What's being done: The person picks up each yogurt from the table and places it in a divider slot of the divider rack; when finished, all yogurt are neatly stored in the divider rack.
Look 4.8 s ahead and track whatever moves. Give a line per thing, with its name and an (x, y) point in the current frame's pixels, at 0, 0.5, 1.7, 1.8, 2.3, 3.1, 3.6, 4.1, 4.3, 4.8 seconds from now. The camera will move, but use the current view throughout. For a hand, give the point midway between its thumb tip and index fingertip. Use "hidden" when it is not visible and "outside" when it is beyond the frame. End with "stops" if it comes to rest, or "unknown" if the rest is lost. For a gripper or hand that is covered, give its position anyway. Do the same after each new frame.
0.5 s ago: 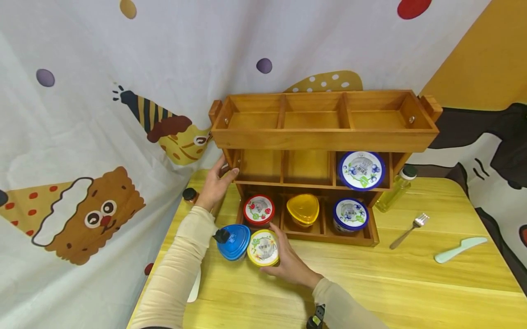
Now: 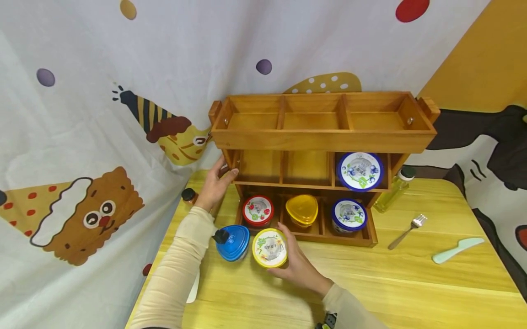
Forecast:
yogurt cup with yellow-rimmed white lid: (270, 249) (285, 228) (311, 174) (310, 173) (306, 169) stops
right hand: (274, 248) (289, 229) (315, 174) (313, 173) (309, 178) (294, 205) (269, 233) (260, 241) (255, 244) (246, 246)

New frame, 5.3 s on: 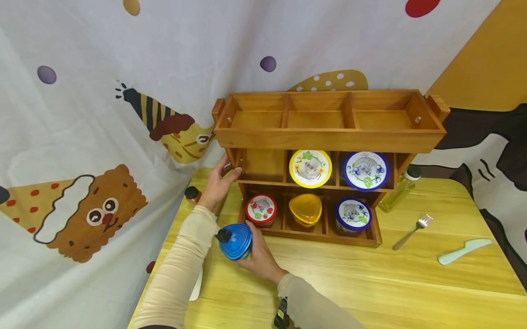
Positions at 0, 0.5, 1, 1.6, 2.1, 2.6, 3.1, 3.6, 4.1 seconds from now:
yogurt cup with blue triangular lid: (236, 242) (235, 243) (245, 250) (259, 239) (263, 207) (256, 178) (254, 169) (253, 168) (260, 168)
right hand: (240, 242) (239, 243) (249, 250) (264, 241) (268, 208) (262, 178) (260, 168) (257, 170) (260, 184)

